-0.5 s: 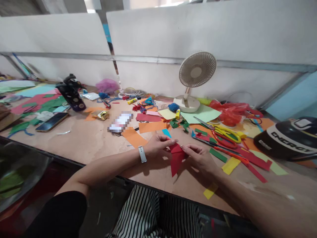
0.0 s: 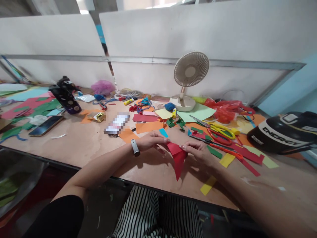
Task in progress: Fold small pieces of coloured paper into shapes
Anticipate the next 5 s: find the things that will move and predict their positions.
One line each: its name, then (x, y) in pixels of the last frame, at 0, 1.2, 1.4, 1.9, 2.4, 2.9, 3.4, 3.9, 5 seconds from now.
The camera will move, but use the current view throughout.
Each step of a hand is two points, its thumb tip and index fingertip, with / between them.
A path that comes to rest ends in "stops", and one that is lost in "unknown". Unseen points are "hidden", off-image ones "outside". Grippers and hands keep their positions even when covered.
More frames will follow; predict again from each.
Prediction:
red folded paper: (178, 158) (175, 156) (176, 156) (175, 157) (175, 152) (170, 141) (172, 153) (175, 155) (176, 155)
left hand: (170, 140)/(170, 146) (174, 144)/(172, 149) (175, 145)/(172, 149) (174, 143)/(168, 151) (173, 141)/(171, 146) (167, 132)/(164, 137) (171, 148)/(169, 142) (170, 152)/(171, 153) (171, 157)/(172, 155)
right hand: (181, 145)/(182, 152) (174, 150)/(179, 157) (174, 150)/(178, 157) (175, 149)/(178, 157) (177, 146)/(177, 152) (186, 146)/(182, 137) (177, 161)/(175, 160) (180, 162)/(182, 163) (183, 157)/(178, 156)

